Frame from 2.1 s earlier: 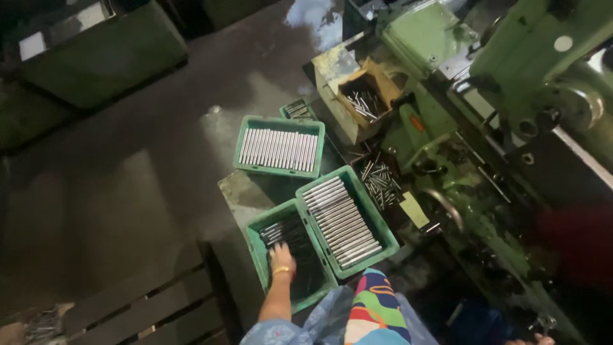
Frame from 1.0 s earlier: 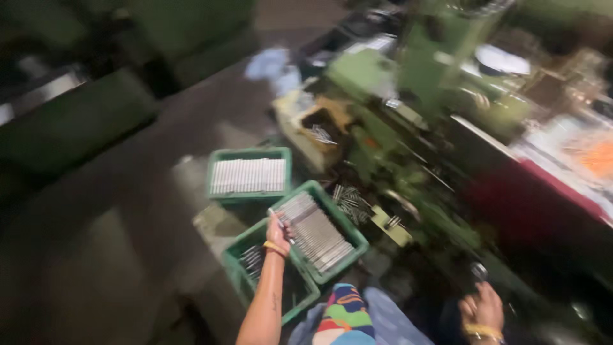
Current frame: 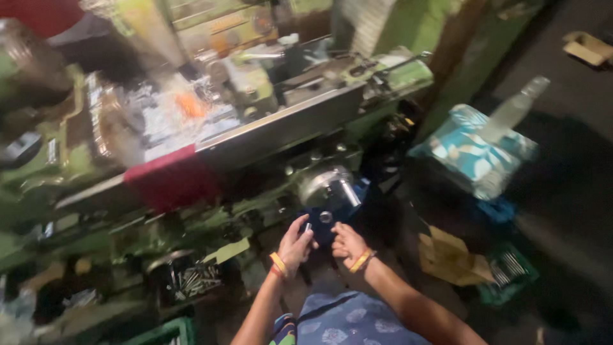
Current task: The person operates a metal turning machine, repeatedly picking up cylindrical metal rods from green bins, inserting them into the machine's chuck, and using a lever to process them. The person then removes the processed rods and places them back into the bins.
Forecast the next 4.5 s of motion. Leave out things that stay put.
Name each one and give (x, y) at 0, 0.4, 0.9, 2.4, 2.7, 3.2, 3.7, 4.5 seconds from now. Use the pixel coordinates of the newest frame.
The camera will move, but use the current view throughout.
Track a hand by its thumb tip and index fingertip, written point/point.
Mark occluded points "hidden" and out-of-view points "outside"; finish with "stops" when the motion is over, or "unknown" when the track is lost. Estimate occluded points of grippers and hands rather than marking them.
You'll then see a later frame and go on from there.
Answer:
cylindrical steel rod: (306, 233) (331, 232) (345, 223) (231, 287) (218, 260) (230, 242) (281, 231) (278, 231)
ring-shaped metal drive clamp: (326, 218) (335, 216) (346, 217) (231, 286) (218, 260) (230, 242) (282, 230) (278, 231)
small metal key: hidden (345, 216) hidden (413, 247) (360, 199) (425, 241) (476, 265) (493, 279)
left hand: (309, 234)/(307, 218) (335, 223)/(334, 212) (352, 217)/(345, 205) (242, 260)/(235, 274) (229, 245)/(223, 257) (246, 231)/(241, 243) (296, 221)/(286, 234) (295, 217)/(282, 225)
right hand: (338, 224)/(335, 230) (351, 216)/(349, 217) (353, 216)/(351, 223) (416, 238)/(412, 244) (370, 198)/(360, 204) (434, 240)/(421, 244) (484, 266)/(472, 268) (490, 270)/(483, 272)

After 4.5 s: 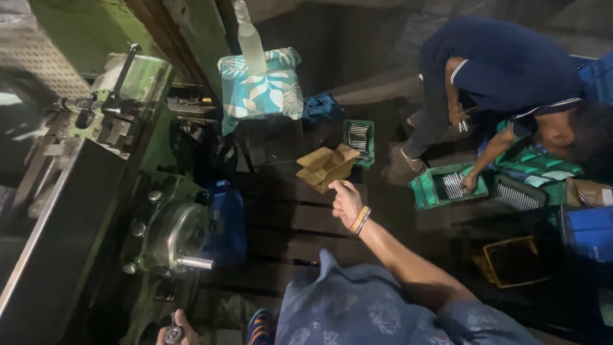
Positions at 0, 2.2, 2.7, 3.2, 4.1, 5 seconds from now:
cylindrical steel rod: (173, 335) hidden hidden hidden outside outside
ring-shaped metal drive clamp: (173, 334) hidden hidden hidden outside outside
small metal key: (343, 185) (368, 193) (372, 194) (351, 195) (180, 215) hidden
right hand: (336, 182)/(335, 186) (358, 190)/(361, 192) (362, 192)/(365, 194) (341, 193)/(345, 193) (174, 220)/(178, 219) outside

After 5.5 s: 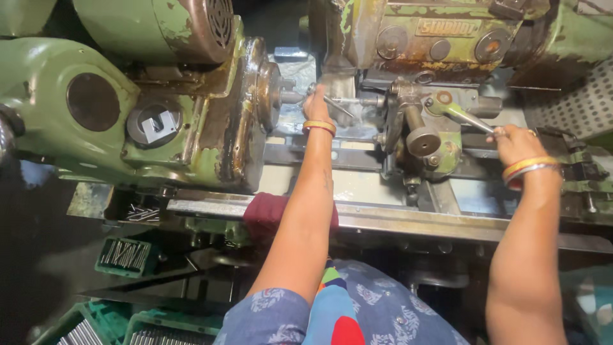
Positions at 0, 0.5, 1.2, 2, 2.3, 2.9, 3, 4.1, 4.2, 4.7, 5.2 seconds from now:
cylindrical steel rod: (345, 100) (339, 119) (339, 115) (322, 122) (338, 134) (191, 201) (182, 220) (327, 316) (329, 317) (328, 290) outside
ring-shaped metal drive clamp: (313, 92) (314, 103) (312, 99) (302, 100) (302, 100) (302, 100) hidden hidden hidden hidden hidden
ring-shaped metal drive clamp: hidden hidden hidden hidden hidden (191, 189) (172, 213) (331, 312) (333, 313) (330, 284) (426, 288)
tailstock lever with black knob: (467, 117) (476, 115) (479, 115) (475, 130) stops
left hand: (320, 74)/(324, 82) (322, 87)/(324, 95) (317, 83)/(324, 89) (331, 91)/(326, 102) (343, 138)/(328, 132) (205, 196)/(199, 186) (182, 211)/(177, 206) (341, 313)/(335, 301) (343, 314)/(337, 303) (338, 290)/(327, 276) outside/(243, 344)
right hand: (498, 127)/(494, 137) (507, 124)/(510, 129) (512, 120)/(510, 131) outside (595, 272)/(567, 268) (406, 283)/(410, 281) (377, 293)/(381, 288) (349, 312)/(345, 322) (352, 315)/(348, 325) (347, 279)/(346, 277) (431, 286)/(432, 300)

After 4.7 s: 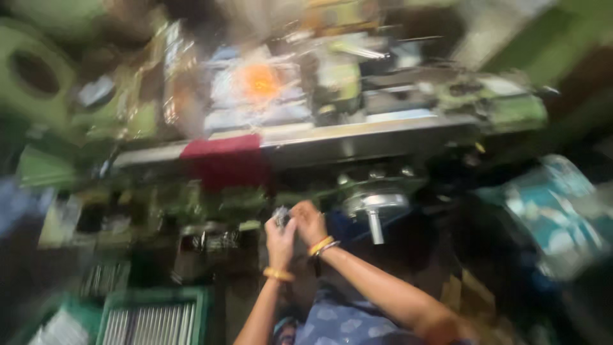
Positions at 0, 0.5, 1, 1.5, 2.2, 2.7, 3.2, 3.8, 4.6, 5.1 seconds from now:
cylindrical steel rod: (281, 219) (217, 311) (125, 337) (127, 338) hidden hidden hidden hidden hidden hidden
cylindrical steel rod: hidden hidden hidden hidden outside (155, 338) (283, 225) (315, 227) (308, 224) (233, 255)
ring-shaped metal drive clamp: (282, 215) (374, 213) (338, 189) (327, 195) (309, 199) (281, 224) (286, 221) (323, 221) (341, 243) (233, 254)
left hand: (291, 220)/(281, 213) (224, 302)/(218, 297) (133, 327)/(136, 325) (136, 327)/(136, 328) outside (144, 325)/(155, 321) (285, 229)/(286, 214) (327, 224)/(326, 216) (347, 237)/(335, 237) (247, 239)/(241, 254)
right hand: (293, 204)/(293, 204) (378, 210)/(380, 221) (347, 189)/(340, 197) (338, 195)/(332, 203) (316, 196)/(315, 203) (291, 228)/(292, 232) (297, 225)/(294, 232) (330, 219)/(329, 224) (342, 227)/(341, 252) (490, 279)/(484, 287)

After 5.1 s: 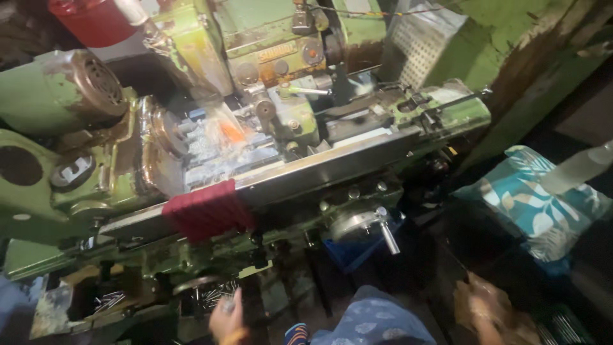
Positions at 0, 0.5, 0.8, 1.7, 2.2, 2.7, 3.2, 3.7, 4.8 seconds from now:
cylindrical steel rod: hidden hidden (213, 118) (213, 118) (213, 118) (234, 118) (245, 125) stops
cylindrical steel rod: (228, 305) (221, 317) (213, 323) (189, 287) (202, 122) (241, 124) (235, 113) stops
ring-shaped metal drive clamp: (228, 304) (222, 315) (215, 320) (198, 286) (193, 112) (224, 120) (221, 119) stops
small metal key: (460, 265) (434, 243) (417, 228) (360, 216) hidden hidden hidden hidden hidden
left hand: (240, 285)/(236, 302) (230, 299)/(231, 313) (221, 304)/(220, 319) (206, 271)/(198, 287) (196, 92)/(203, 108) (222, 105)/(229, 107) (220, 105)/(225, 108) stops
right hand: (483, 275)/(480, 284) (445, 230)/(450, 236) (417, 222)/(418, 225) (357, 214)/(361, 214) (342, 82)/(340, 75) (340, 95)/(340, 95) stops

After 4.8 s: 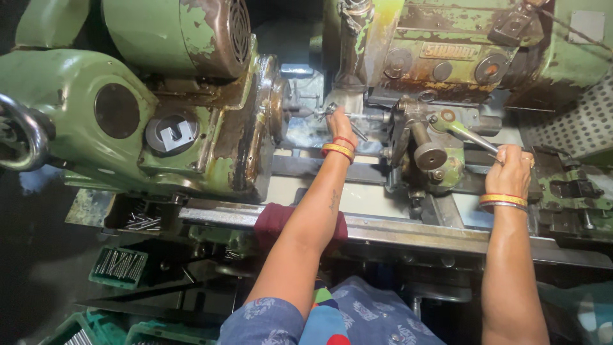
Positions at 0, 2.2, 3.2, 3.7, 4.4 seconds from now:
cylindrical steel rod: (354, 128) (358, 150) (238, 272) (256, 319) (337, 295)
cylindrical steel rod: (352, 115) (331, 114) (331, 114) (331, 114) hidden
ring-shaped metal drive clamp: hidden (315, 115) (238, 270) (275, 324) (340, 299)
ring-shaped metal drive clamp: (329, 110) (315, 115) hidden hidden hidden
left hand: (340, 98)/(339, 99) (367, 148)/(355, 143) (247, 274)/(235, 266) (283, 324)/(274, 312) (353, 308)/(336, 291)

